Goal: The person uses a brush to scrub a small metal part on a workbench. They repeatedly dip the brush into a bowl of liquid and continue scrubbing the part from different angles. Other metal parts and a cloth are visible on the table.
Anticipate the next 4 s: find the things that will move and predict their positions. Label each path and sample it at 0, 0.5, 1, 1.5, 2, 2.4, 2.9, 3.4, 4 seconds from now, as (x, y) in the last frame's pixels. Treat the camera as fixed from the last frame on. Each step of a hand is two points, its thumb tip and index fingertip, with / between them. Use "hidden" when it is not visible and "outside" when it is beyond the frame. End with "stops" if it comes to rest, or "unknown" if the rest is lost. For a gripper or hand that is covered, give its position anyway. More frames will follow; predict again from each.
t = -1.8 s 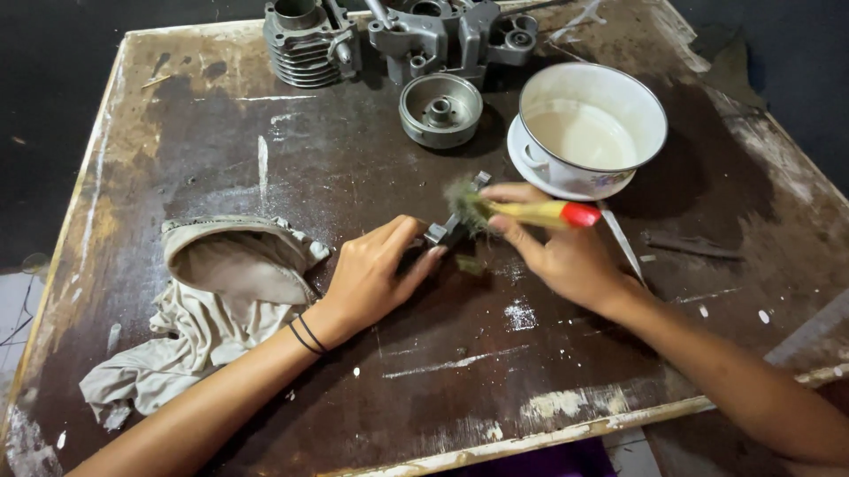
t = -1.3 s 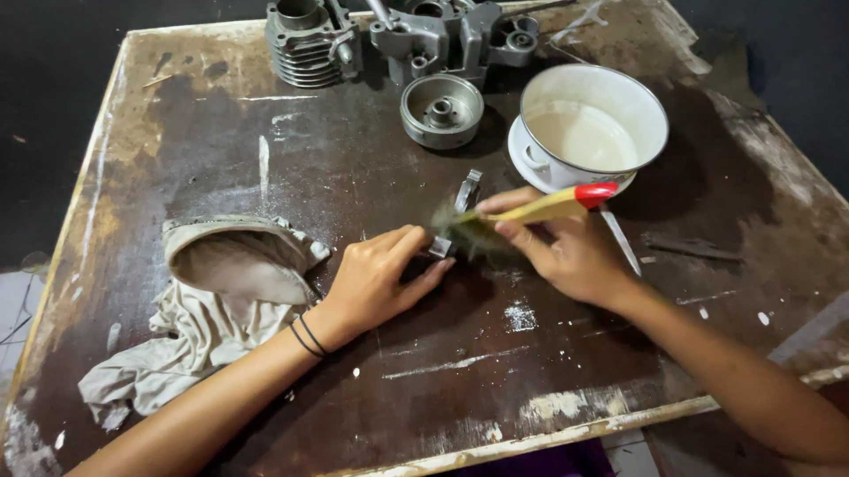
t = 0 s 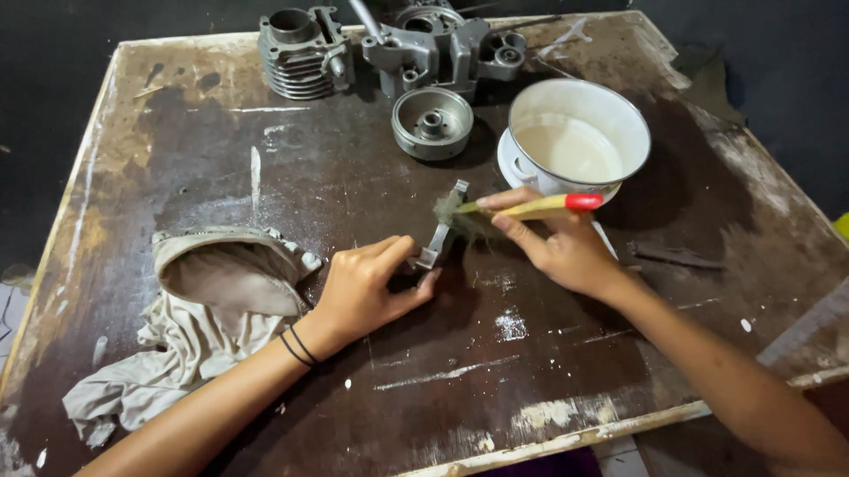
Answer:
wooden paintbrush with red tip: (517, 208) (519, 208) (518, 212) (519, 200) (513, 225) (530, 210) (507, 234) (487, 252) (489, 254)
left hand: (435, 277)/(408, 264) (434, 283)/(411, 267) (430, 268)/(409, 256) (431, 266)/(421, 243) (428, 267)/(417, 253) (432, 269)/(412, 258) (430, 267)/(411, 260) (438, 274)/(422, 258) (440, 279)/(429, 259)
right hand: (498, 223)/(488, 208) (500, 222)/(485, 213) (495, 226)/(482, 212) (502, 213)/(492, 196) (494, 243)/(478, 231) (505, 220)/(497, 194) (489, 255)/(470, 234) (494, 263)/(465, 231) (483, 265)/(462, 239)

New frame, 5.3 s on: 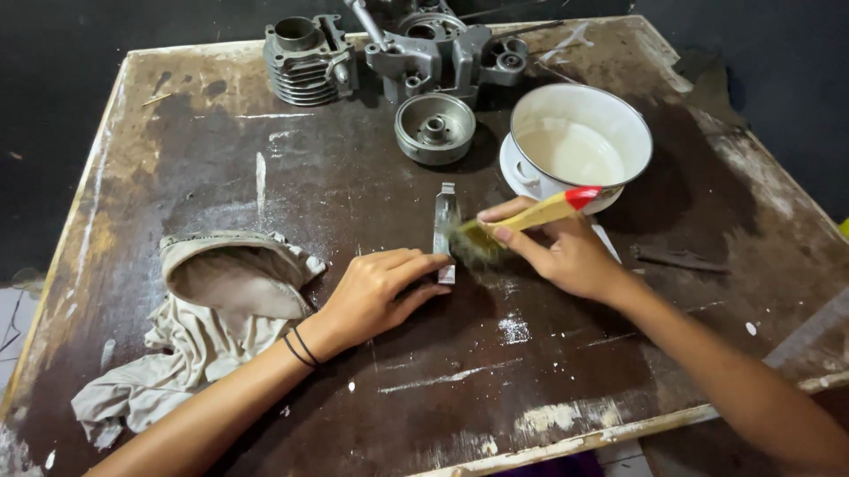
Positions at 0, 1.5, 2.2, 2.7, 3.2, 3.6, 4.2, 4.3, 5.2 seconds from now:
wooden paintbrush with red tip: (523, 220) (506, 249) (516, 231) (519, 219) (516, 229) (538, 205) (598, 143) (599, 141) (637, 127)
right hand: (499, 233)/(486, 221) (489, 257)/(475, 227) (503, 249)/(484, 229) (501, 238)/(486, 222) (501, 245)/(483, 238) (515, 224)/(500, 205) (582, 155)/(586, 146) (585, 147)/(586, 136) (606, 127)/(622, 112)

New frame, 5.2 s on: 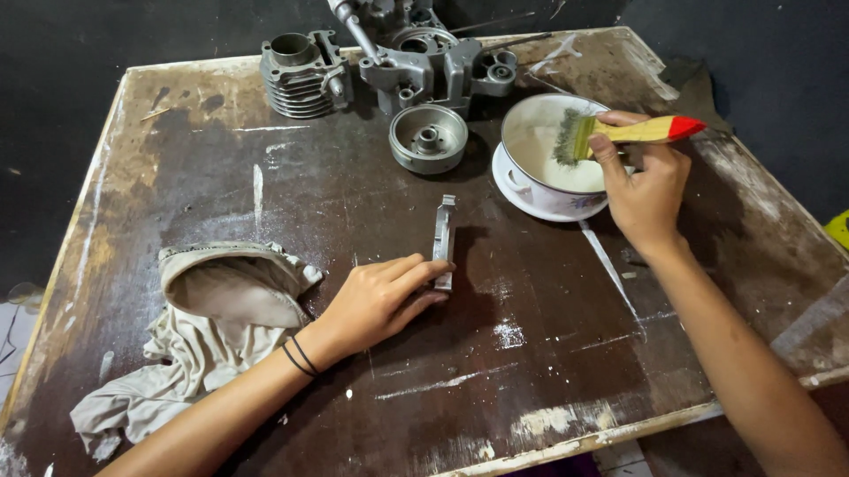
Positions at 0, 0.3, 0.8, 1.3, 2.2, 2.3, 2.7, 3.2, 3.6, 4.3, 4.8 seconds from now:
wooden paintbrush with red tip: (621, 134) (628, 134) (583, 198) (516, 232) (521, 236) (522, 235) (524, 228) (525, 220) (517, 250) (529, 229) (512, 239)
left hand: (440, 299)/(445, 267) (439, 300)/(444, 267) (441, 300)/(446, 268) (439, 297)/(442, 265) (435, 296)/(440, 263) (440, 303)/(445, 270) (438, 297)/(439, 265) (426, 300)/(445, 283) (432, 285)/(440, 265) (434, 291)/(442, 272) (431, 285)/(437, 267)
right hand: (591, 134)/(606, 120) (593, 136)/(602, 125) (556, 197)/(554, 180) (500, 235)/(479, 206) (507, 237)/(483, 214) (510, 244)/(480, 228) (510, 230)/(486, 207) (514, 223)/(487, 204) (508, 258)/(480, 234) (511, 247)/(483, 228) (500, 248)/(476, 225)

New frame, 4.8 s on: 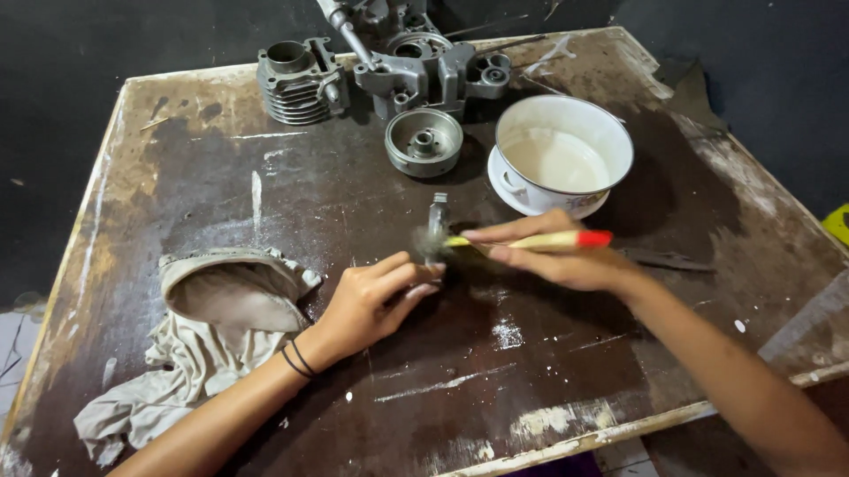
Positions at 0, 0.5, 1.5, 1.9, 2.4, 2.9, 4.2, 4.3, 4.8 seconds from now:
wooden paintbrush with red tip: (511, 241) (516, 238) (503, 239) (501, 253) (511, 249) (510, 247) (499, 253) (502, 271) (507, 248)
small curved metal part: (436, 235) (437, 234) (427, 223) (424, 235) (419, 242) (413, 257) (409, 242) (419, 242) (425, 230)
left hand: (430, 288)/(435, 270) (427, 287)/(432, 265) (398, 251)/(385, 258) (393, 248)/(380, 257) (398, 249)/(381, 256) (390, 244)/(375, 252) (388, 245)/(372, 236) (390, 244)/(373, 240) (402, 254)/(380, 249)
right hand: (498, 250)/(474, 228) (506, 243)/(482, 233) (488, 253)/(466, 236) (490, 266)/(464, 248) (506, 251)/(480, 232) (502, 267)/(477, 252) (495, 264)/(472, 250) (488, 278)/(464, 267) (493, 258)/(470, 251)

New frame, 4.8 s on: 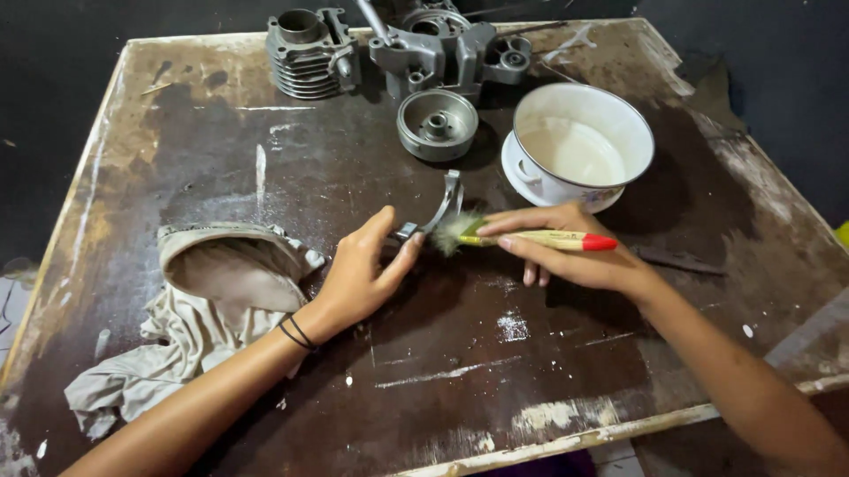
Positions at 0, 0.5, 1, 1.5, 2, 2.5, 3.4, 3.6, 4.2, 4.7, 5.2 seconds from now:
wooden paintbrush with red tip: (523, 238) (528, 234) (529, 231) (528, 244) (532, 235) (531, 238) (529, 253) (529, 245) (530, 225) (510, 240) (499, 252)
left hand: (415, 240)/(392, 234) (429, 261)/(413, 248) (423, 265)/(406, 253) (418, 266)/(410, 255) (427, 267)/(410, 257) (432, 266)/(409, 258) (423, 276)/(420, 260) (430, 275)/(423, 261) (419, 241)/(411, 228) (412, 238)/(404, 229) (429, 259)/(398, 240)
right hand: (508, 248)/(484, 240) (511, 234)/(487, 232) (517, 227)/(489, 231) (513, 241)/(489, 247) (526, 229)/(496, 236) (517, 230)/(493, 226) (524, 263)/(502, 262) (520, 252)/(500, 246) (520, 224)/(497, 222) (499, 249)/(480, 229) (493, 260)/(477, 241)

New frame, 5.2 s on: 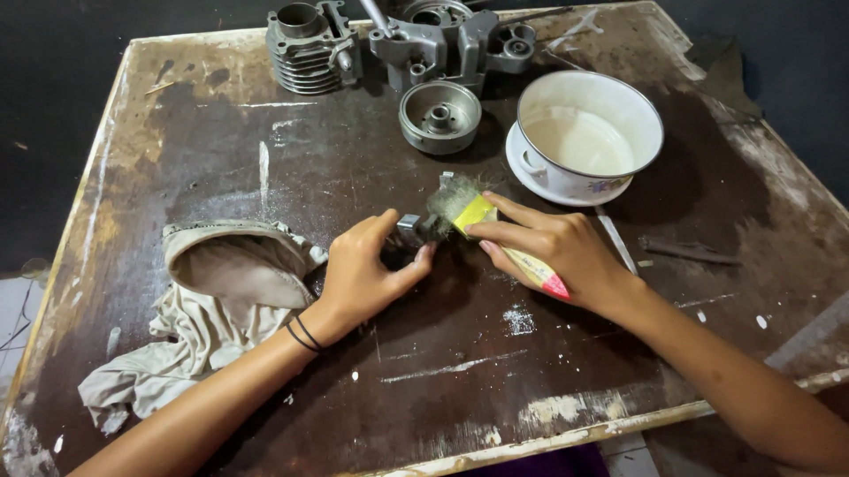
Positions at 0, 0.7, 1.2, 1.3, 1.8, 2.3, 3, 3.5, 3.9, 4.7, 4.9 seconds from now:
wooden paintbrush with red tip: (501, 242) (520, 225) (525, 222) (522, 225) (518, 225) (520, 237) (521, 226) (534, 232) (628, 129) (627, 115) (606, 129)
small curved metal part: (431, 220) (436, 211) (439, 210) (439, 210) (437, 214) (433, 216) (431, 214) (446, 234) (450, 244) (431, 245) (432, 246)
left hand: (430, 250)/(399, 232) (429, 251)/(406, 232) (432, 256)/(408, 240) (434, 255)/(410, 239) (433, 254)/(406, 243) (435, 253)/(407, 243) (430, 253)/(405, 235) (420, 249)/(398, 233) (420, 247)/(399, 235) (402, 222)/(367, 172) (408, 224)/(371, 173)
right hand: (495, 250)/(478, 231) (509, 229)/(489, 214) (513, 222)/(491, 217) (511, 230)/(492, 216) (507, 237)/(487, 223) (504, 250)/(482, 239) (505, 236)/(485, 233) (521, 232)/(501, 232) (617, 121)/(626, 92) (619, 124)/(633, 88) (596, 135)/(597, 121)

